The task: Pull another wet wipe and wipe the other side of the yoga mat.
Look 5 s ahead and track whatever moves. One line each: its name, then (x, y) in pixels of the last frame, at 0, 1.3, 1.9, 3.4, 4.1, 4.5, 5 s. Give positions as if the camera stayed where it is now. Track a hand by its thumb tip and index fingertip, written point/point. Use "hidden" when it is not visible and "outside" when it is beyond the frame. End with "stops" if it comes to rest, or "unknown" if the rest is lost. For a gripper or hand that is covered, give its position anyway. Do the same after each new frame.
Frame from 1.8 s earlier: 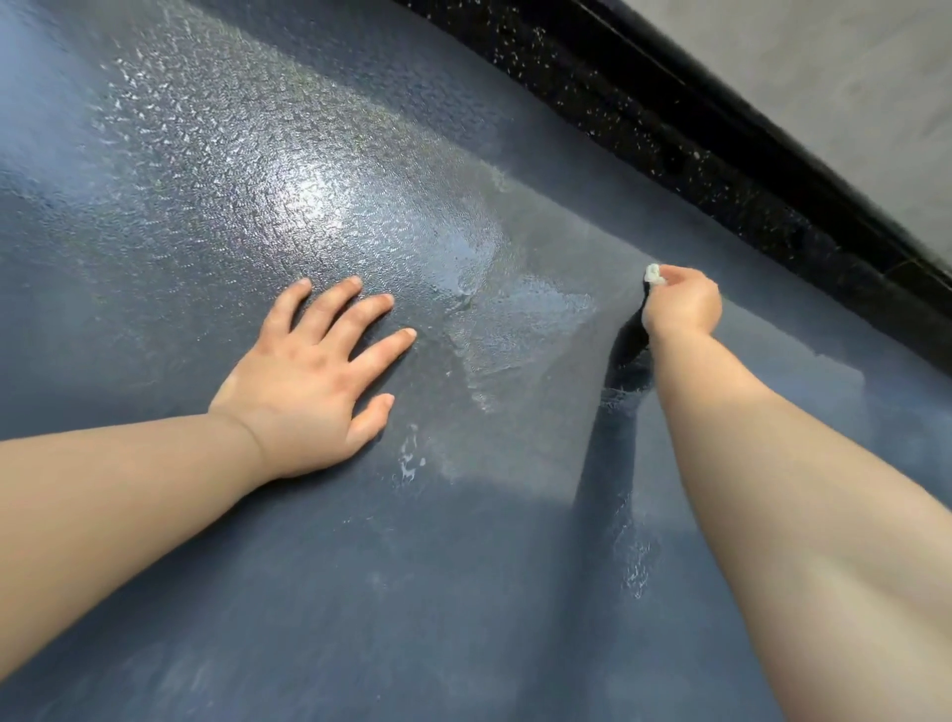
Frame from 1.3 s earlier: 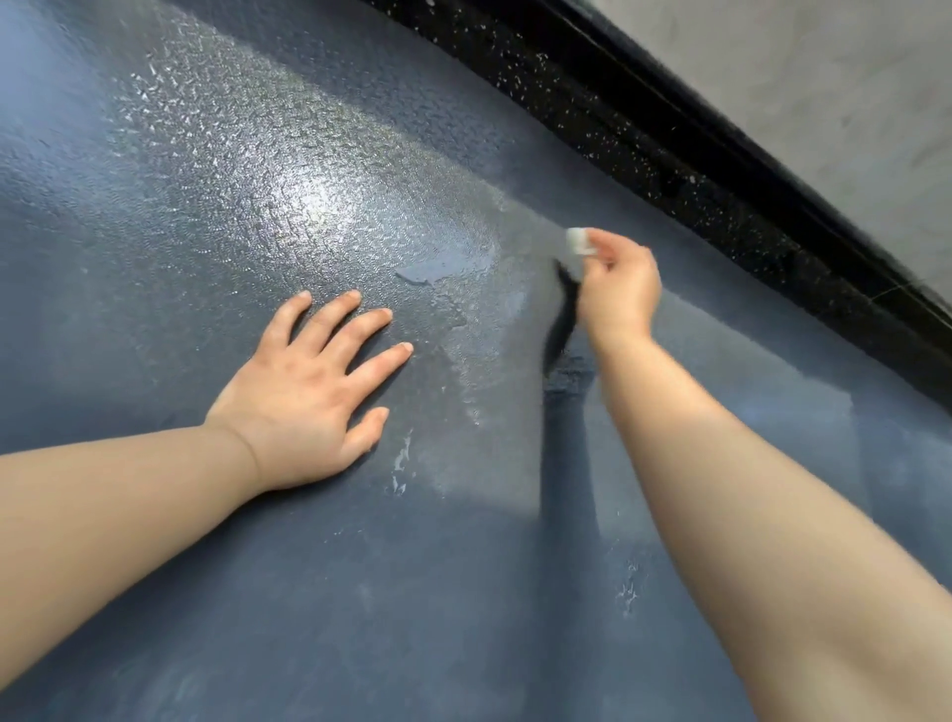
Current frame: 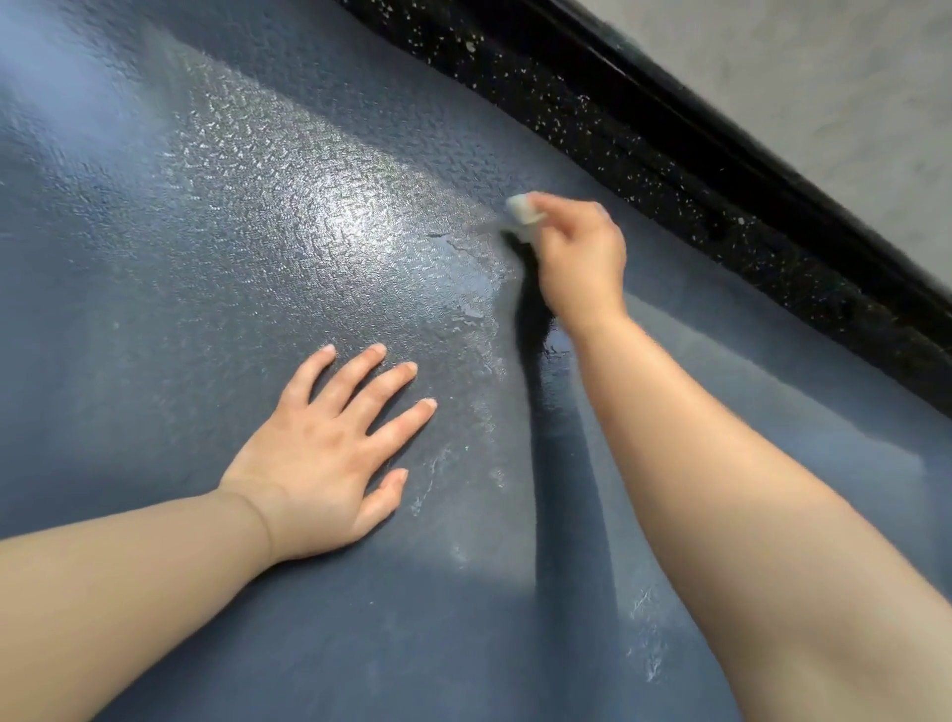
crumpled white wet wipe: (522, 210) (438, 410) (406, 494) (411, 631) (492, 700) outside outside
left hand: (400, 467)/(408, 404) (397, 465)/(390, 393) (391, 460)/(403, 386) (221, 650)/(289, 544) (213, 720)/(300, 628) stops
right hand: (539, 223)/(521, 202) (462, 414)/(438, 398) (428, 507)/(399, 481) (404, 642)/(412, 611) (496, 712)/(497, 674) outside outside

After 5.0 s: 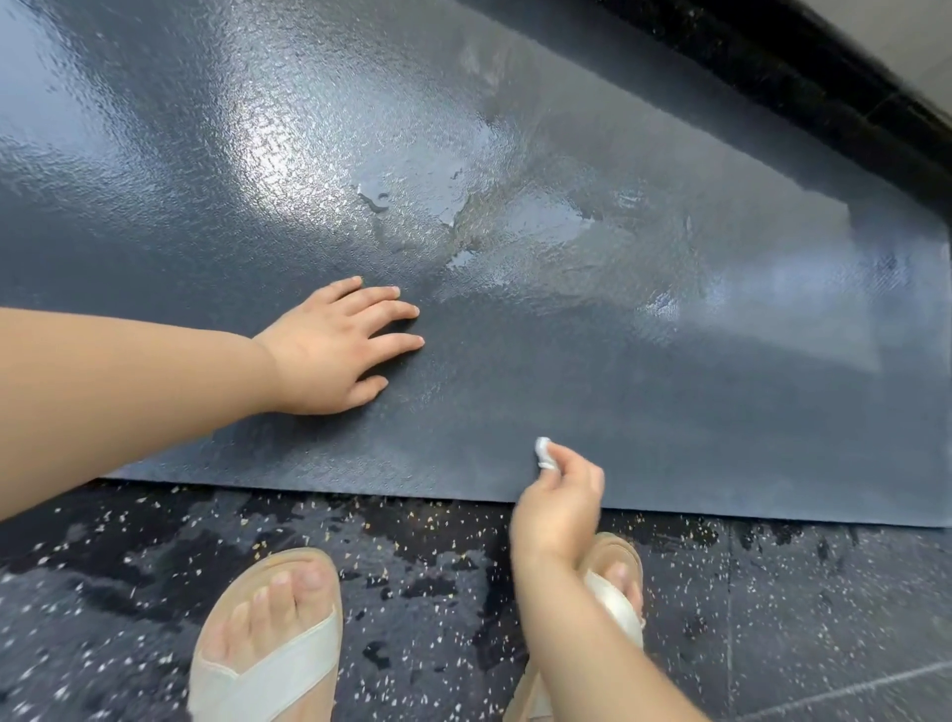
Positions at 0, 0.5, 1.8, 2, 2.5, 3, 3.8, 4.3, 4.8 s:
crumpled white wet wipe: (544, 453) (604, 376) (522, 208) (539, 167) (565, 175) (583, 157) (445, 133) (563, 104) (583, 42)
left hand: (393, 376)/(430, 327) (386, 360)/(416, 307) (408, 247)/(407, 216) (427, 219)/(416, 194) (463, 193)/(430, 153) (445, 191)/(418, 133) (439, 146)/(401, 131) (419, 123)/(388, 97) (421, 120)/(391, 101)
right hand: (546, 462)/(533, 446) (606, 379)/(600, 369) (528, 211)/(513, 204) (543, 164)/(533, 160) (576, 181)/(563, 163) (598, 174)/(582, 149) (464, 146)/(445, 127) (577, 114)/(569, 112) (595, 53)/(580, 59)

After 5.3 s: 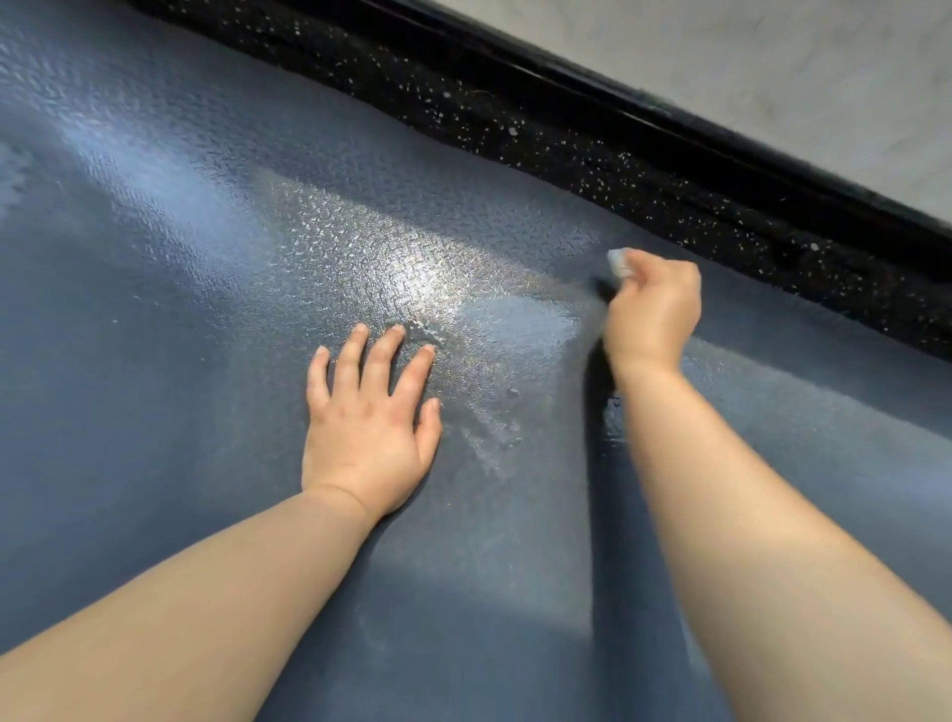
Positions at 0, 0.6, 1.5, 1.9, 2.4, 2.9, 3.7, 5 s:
crumpled white wet wipe: (619, 263) (593, 221) (568, 225) (543, 269) (412, 481) (446, 477) outside (408, 655)
left hand: (430, 400)/(414, 362) (428, 400)/(412, 362) (428, 399)/(412, 360) (426, 398)/(398, 356) (400, 386)/(402, 336) (318, 612)/(306, 546) (295, 669)/(279, 562) (288, 629)/(296, 533)
right hand: (630, 275)/(619, 255) (601, 226)/(592, 231) (579, 229)/(568, 216) (564, 287)/(542, 265) (440, 482)/(411, 473) (478, 488)/(450, 466) outside (436, 666)/(417, 629)

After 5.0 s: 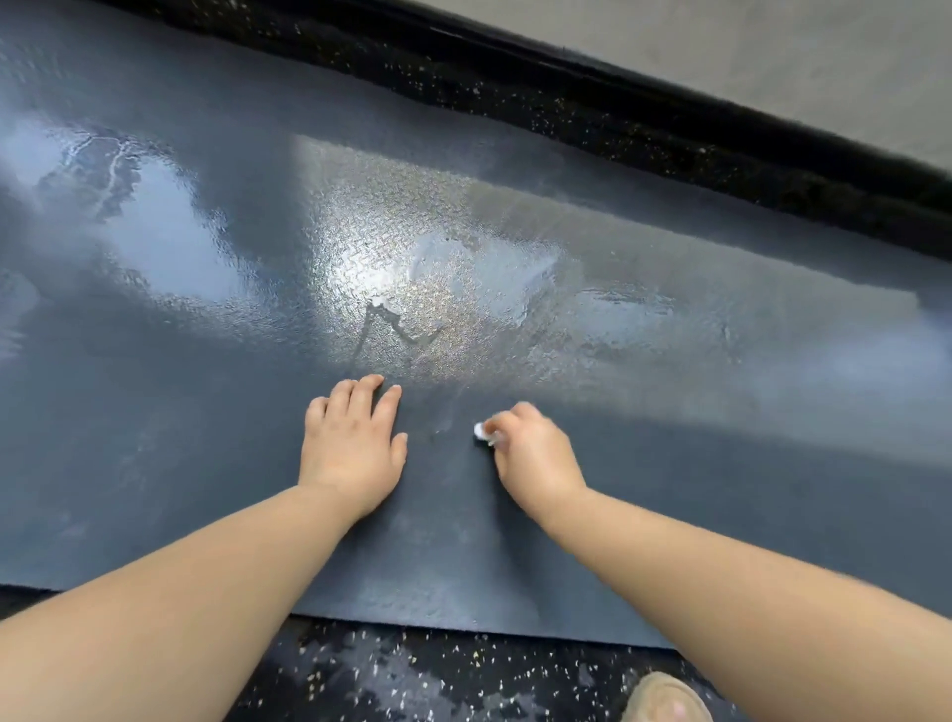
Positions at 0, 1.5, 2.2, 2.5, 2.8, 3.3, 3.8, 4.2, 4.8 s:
crumpled white wet wipe: (483, 433) (336, 556) (344, 585) (447, 447) (465, 347) (557, 320) (434, 304) (613, 270) (603, 261)
left hand: (406, 424)/(394, 372) (378, 434)/(404, 395) (376, 432)/(402, 393) (385, 377)/(397, 363) (350, 351)/(369, 315) (378, 331)/(377, 284) (384, 316)/(375, 293) (383, 313)/(375, 290) (384, 309)/(374, 292)
right hand: (503, 431)/(485, 421) (351, 563)/(332, 550) (355, 590)/(332, 577) (441, 430)/(439, 440) (452, 336)/(467, 344) (553, 305)/(552, 313) (443, 308)/(436, 298) (619, 272)/(616, 264) (608, 263)/(606, 252)

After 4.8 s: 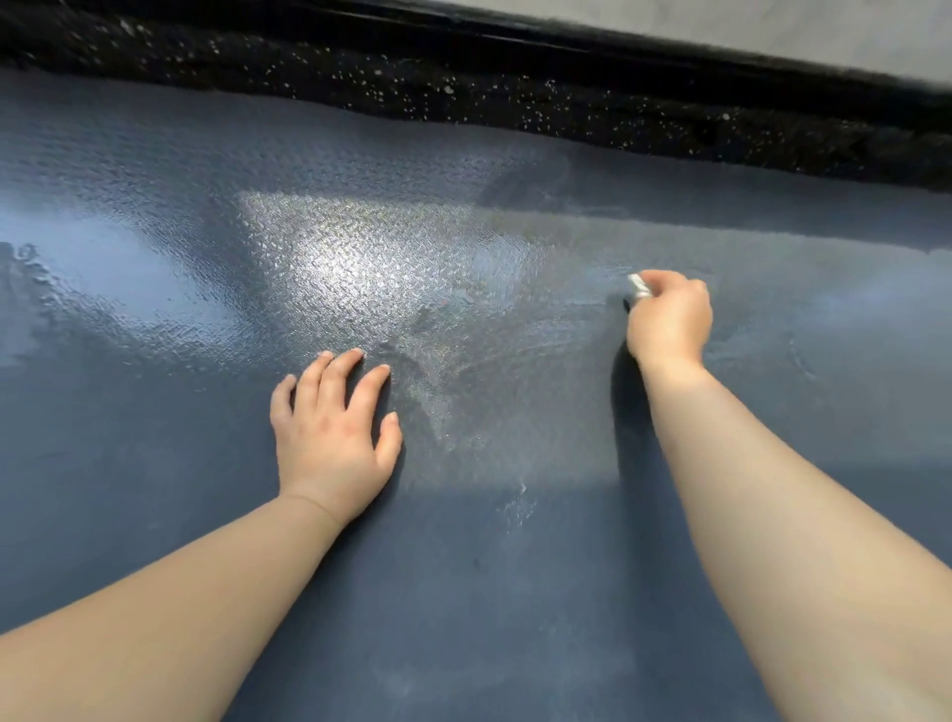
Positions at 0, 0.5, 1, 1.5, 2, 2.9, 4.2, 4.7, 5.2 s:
crumpled white wet wipe: (638, 287) (494, 267) (367, 299) (531, 214) (595, 183) (408, 156) (375, 362) (387, 416) (580, 342)
left hand: (388, 409)/(371, 379) (361, 337)/(334, 300) (363, 333)/(336, 301) (363, 334)/(337, 303) (361, 332)/(334, 303) (362, 333)/(337, 304) (345, 331)/(337, 300) (351, 348)/(340, 302) (375, 513)/(359, 437)
right hand: (646, 291)/(639, 274) (513, 279)/(495, 257) (388, 309)/(371, 293) (551, 227)/(533, 217) (604, 188)/(592, 199) (424, 162)/(407, 151) (390, 363)/(374, 355) (410, 418)/(387, 410) (590, 354)/(575, 334)

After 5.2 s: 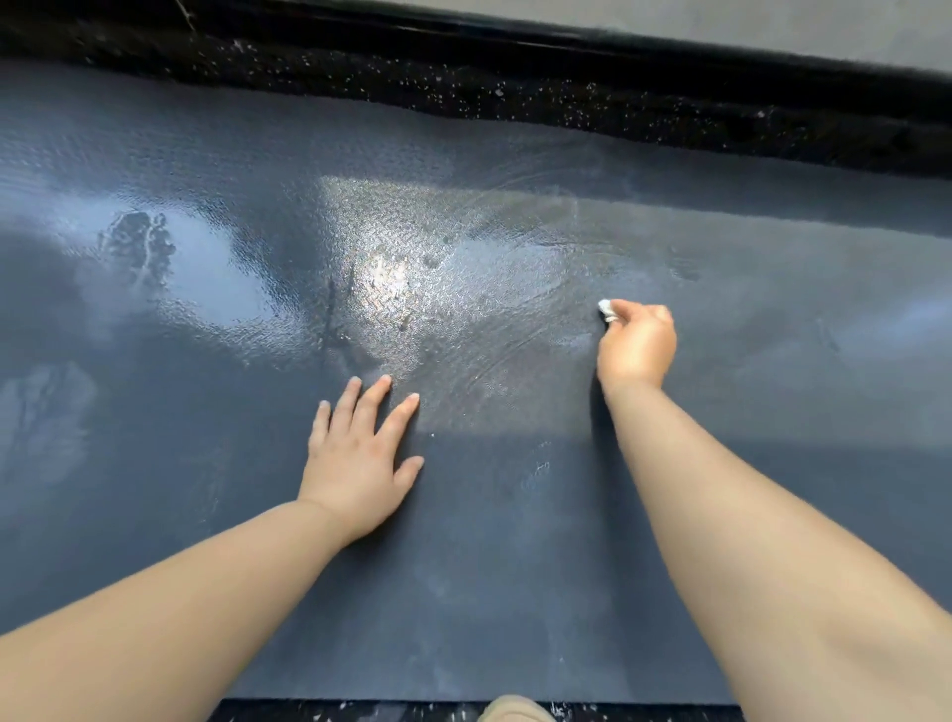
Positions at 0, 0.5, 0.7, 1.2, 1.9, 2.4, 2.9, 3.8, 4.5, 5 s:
crumpled white wet wipe: (608, 311) (580, 344) (571, 371) (607, 366) (625, 405) (559, 439) (577, 409) (387, 577) (457, 602) (341, 625)
left hand: (422, 443)/(411, 379) (417, 522)/(385, 420) (414, 520)/(384, 420) (411, 520)/(382, 427) (411, 524)/(381, 429) (408, 522)/(380, 428) (415, 528)/(382, 430) (334, 533)/(365, 463) (290, 528)/(335, 477) (292, 540)/(327, 478)
right hand: (618, 321)/(605, 305) (590, 358)/(579, 340) (586, 379)/(570, 364) (619, 378)/(606, 358) (645, 420)/(624, 398) (569, 437)/(556, 407) (582, 415)/(579, 403) (387, 584)/(382, 584) (458, 585)/(474, 560) (343, 643)/(331, 639)

